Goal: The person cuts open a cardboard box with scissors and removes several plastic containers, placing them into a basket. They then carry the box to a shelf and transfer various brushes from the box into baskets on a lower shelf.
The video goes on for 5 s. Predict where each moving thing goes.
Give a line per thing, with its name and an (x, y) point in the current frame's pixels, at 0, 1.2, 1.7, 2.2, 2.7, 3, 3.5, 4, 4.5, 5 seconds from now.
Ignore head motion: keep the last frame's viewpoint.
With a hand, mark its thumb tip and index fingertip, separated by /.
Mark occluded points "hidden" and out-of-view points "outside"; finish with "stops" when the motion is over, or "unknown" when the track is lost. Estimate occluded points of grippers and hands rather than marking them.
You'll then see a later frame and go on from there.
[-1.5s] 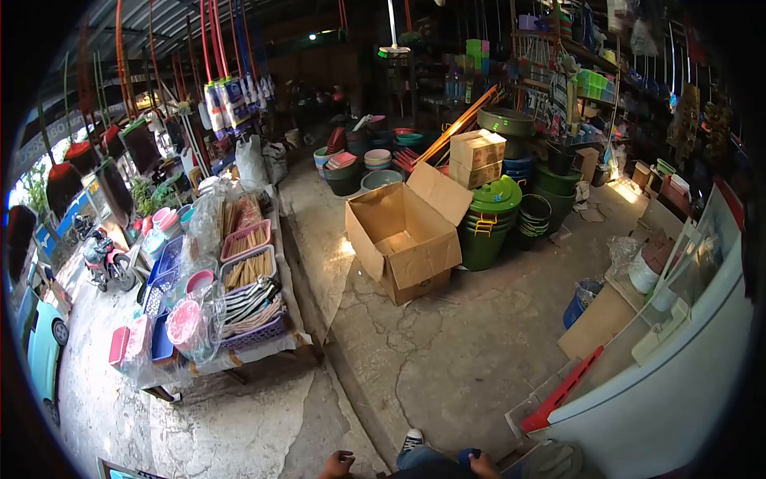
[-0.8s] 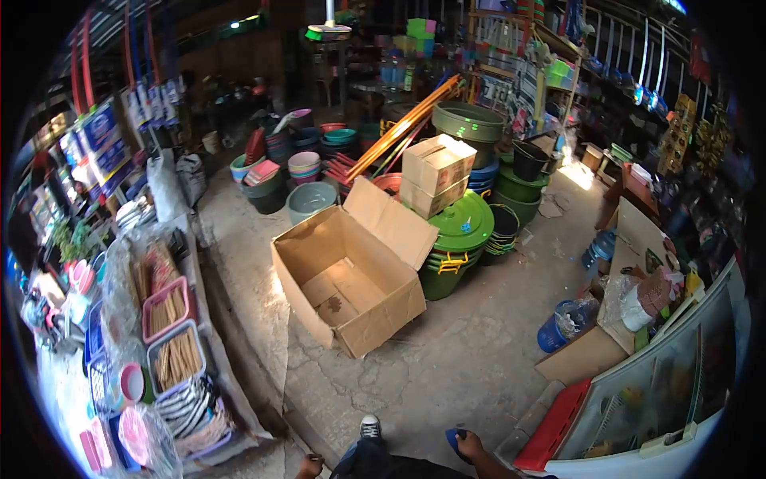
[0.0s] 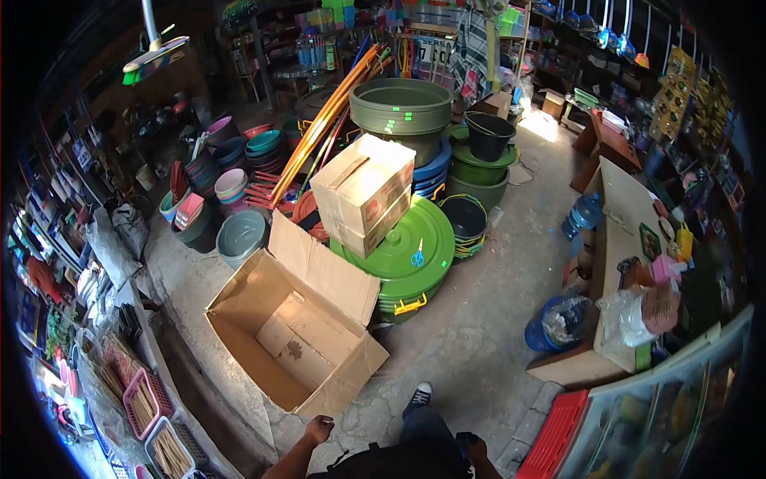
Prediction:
blue-handled scissors: (418, 254) (418, 254) (417, 260) (423, 198) (398, 189) (391, 184) (335, 174) (331, 185) (331, 184) (347, 172)
dark blue pouch: (464, 444) (394, 265) stops
left hand: (334, 425)/(330, 421) (361, 287)/(361, 284) (380, 264)/(378, 261) (423, 203)/(415, 193) (399, 189)/(391, 192) (394, 188)/(385, 190) (352, 187)/(325, 200) stops
right hand: (463, 438)/(465, 438) (400, 266)/(407, 251) (413, 269)/(422, 263) (423, 203)/(418, 195) (413, 186)/(405, 183) (403, 178)/(396, 177) (348, 168)/(344, 169) (345, 178)/(339, 178) (346, 175)/(341, 177) (360, 161)/(356, 163)

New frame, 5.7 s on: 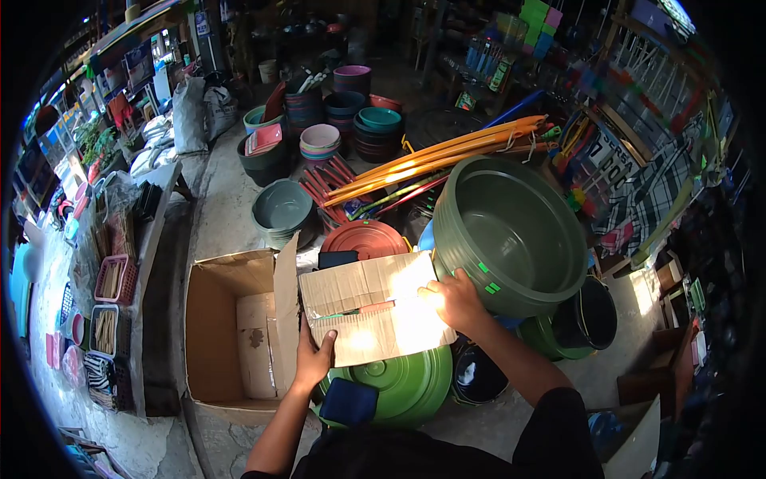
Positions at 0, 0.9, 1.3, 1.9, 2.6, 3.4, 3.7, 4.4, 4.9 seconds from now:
small cardboard box of plastic goods: (376, 308) (377, 308) (377, 308) (378, 321) (378, 319) (378, 321) (379, 321) (386, 323) (388, 322)
blue-handled scissors: (419, 293) (447, 291) (451, 310) (445, 323) (450, 319) (446, 320) (444, 317) (448, 333) (449, 331)
left hand: (333, 334)/(307, 311) (331, 333)/(309, 309) (324, 333)/(307, 312) (405, 332)/(415, 301) (420, 325)/(425, 311) (418, 325)/(424, 310) (415, 321)/(421, 310) (437, 341)/(438, 329) (435, 340)/(433, 327)
right hand: (432, 303)/(423, 295) (467, 297)/(469, 297) (452, 328)/(450, 324) (442, 340)/(439, 337) (448, 331)/(445, 333) (443, 337)/(442, 338) (442, 329)/(441, 332) (453, 349)/(448, 351) (453, 345)/(448, 347)

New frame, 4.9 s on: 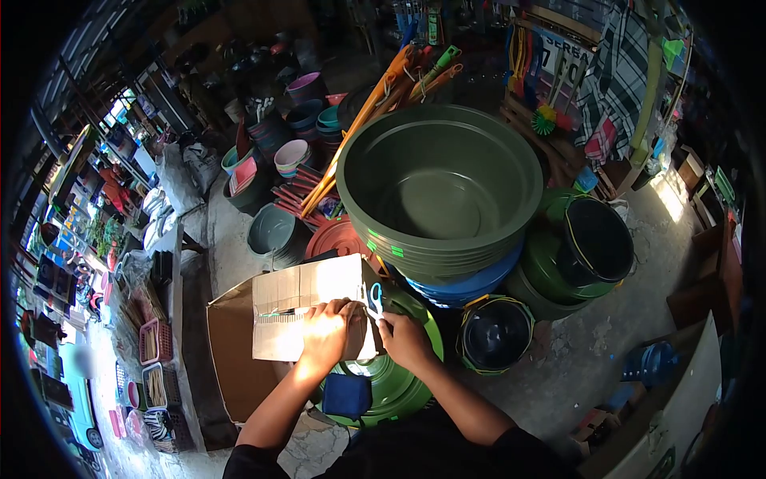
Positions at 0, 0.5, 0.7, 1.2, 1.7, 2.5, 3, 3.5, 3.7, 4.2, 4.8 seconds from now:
small cardboard box of plastic goods: (316, 310) (315, 311) (316, 312) (317, 310) (313, 310) (308, 317) (298, 302) (289, 305) (282, 306) (280, 306) (272, 303)
blue-handled scissors: (376, 307) (376, 306) (376, 307) (373, 305) (369, 305) (367, 306) (351, 270) (259, 341) (263, 336) (250, 320) (284, 347)
left hand: (357, 319)/(353, 306) (348, 316)/(344, 308) (349, 317)/(343, 310) (354, 318)/(353, 314) (356, 318)/(356, 314) (295, 323)/(290, 298) (277, 312)/(259, 269) (268, 318)/(268, 271) (261, 317)/(262, 287) (254, 289)/(265, 278) (242, 283)/(245, 278)
right hand: (381, 321)/(382, 324) (381, 323)/(383, 319) (381, 323)/(383, 320) (376, 323)/(379, 325) (372, 322)/(375, 322) (372, 325)/(372, 319) (357, 283)/(358, 277) (250, 345)/(257, 346) (254, 335)/(262, 338) (242, 322)/(252, 322) (283, 365)/(287, 358)

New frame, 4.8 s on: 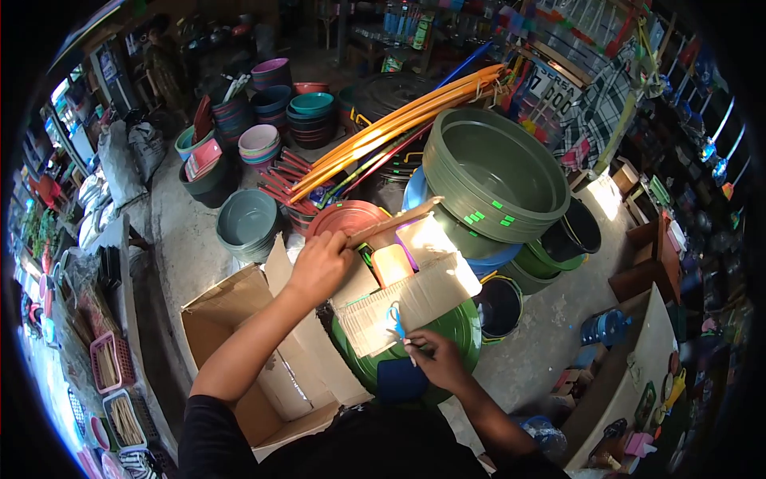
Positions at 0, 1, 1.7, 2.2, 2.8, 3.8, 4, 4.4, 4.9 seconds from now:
small cardboard box of plastic goods: (397, 279) (386, 276) (371, 285) (371, 285) (374, 283) (373, 279) stops
blue-handled scissors: (401, 329) (345, 258) (326, 311) (329, 312) (332, 308) (330, 306) (331, 310) (329, 309) (321, 293)
left hand: (345, 261)/(344, 256) (368, 311)/(360, 304) (382, 316)/(367, 306) (380, 317)/(366, 307) (394, 316)/(367, 308) (380, 309)/(371, 305) stops
right hand: (407, 350)/(406, 340) (356, 259)/(348, 256) (338, 297)/(330, 298) (343, 301)/(334, 300) (347, 298)/(335, 299) (345, 297)/(338, 298) (344, 299)/(339, 299) (344, 297)/(336, 298) (340, 284)/(329, 282)

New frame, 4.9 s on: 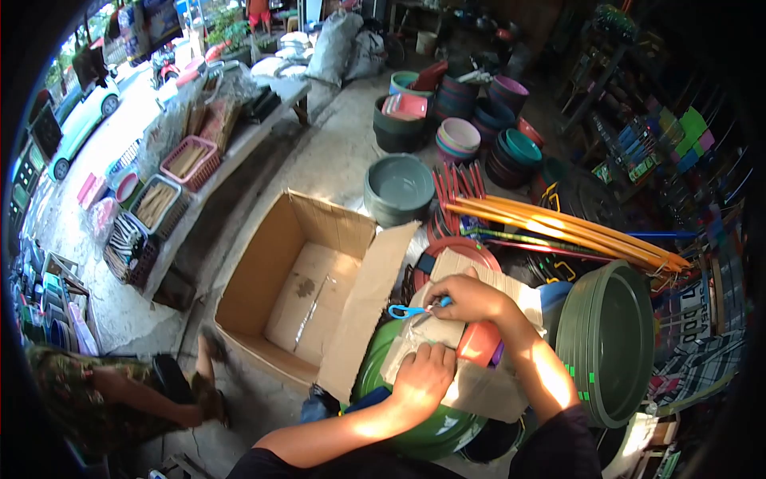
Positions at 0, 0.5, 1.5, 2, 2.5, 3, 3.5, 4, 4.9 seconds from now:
small cardboard box of plastic goods: (464, 336) (477, 359) (469, 382) (475, 372) (478, 379) (489, 387) (473, 388) (454, 383) (440, 377)
blue-handled scissors: (418, 310) (492, 349) (404, 448) stops
left hand: (443, 373)/(441, 364) (441, 410)/(434, 398) (402, 431)/(418, 419) (411, 429)/(427, 415) (431, 418)/(449, 384) (391, 352)/(385, 324) (428, 344)/(406, 314) (406, 327)/(385, 310) (393, 389)/(376, 360)
right hand: (437, 318)/(429, 307) (476, 388)/(486, 337) (397, 448)/(412, 444) (433, 453)/(453, 459) (525, 446)/(534, 438) (551, 399)/(561, 383) (538, 426)/(551, 407) (489, 440)/(500, 425) (497, 366)/(481, 367)

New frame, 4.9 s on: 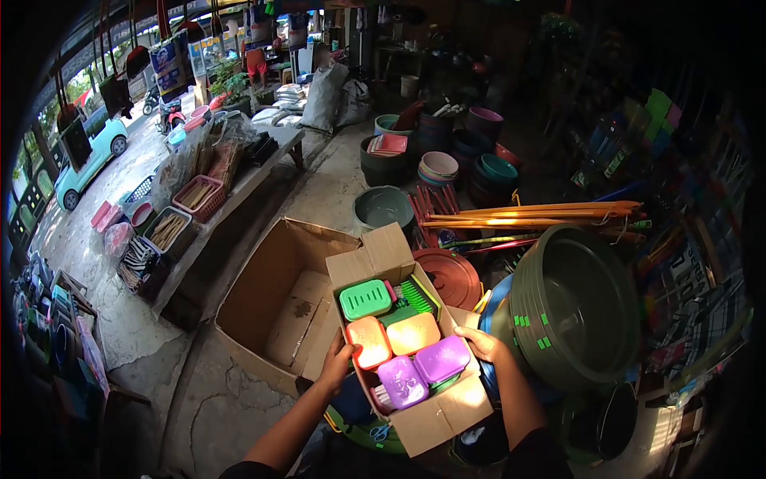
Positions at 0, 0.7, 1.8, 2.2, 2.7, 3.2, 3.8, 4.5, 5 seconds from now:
small cardboard box of plastic goods: (402, 342) (366, 348) (112, 361) (103, 316) (117, 253) (160, 217) (234, 140) (312, 111) (380, 104)
left hand: (356, 347)/(346, 330) (304, 347)/(331, 346) (92, 380)/(109, 371) (81, 332)/(97, 327) (96, 258)/(111, 257) (139, 204)/(155, 214) (213, 131)/(226, 141) (299, 99)/(308, 109) (371, 86)/(378, 98)
right hand: (455, 329)/(444, 337) (420, 360)/(416, 357) (129, 349)/(140, 360) (120, 301)/(125, 310) (132, 246)/(133, 260) (172, 227)/(180, 236) (245, 147)/(241, 153) (314, 117)/(317, 125) (380, 118)/(380, 123)

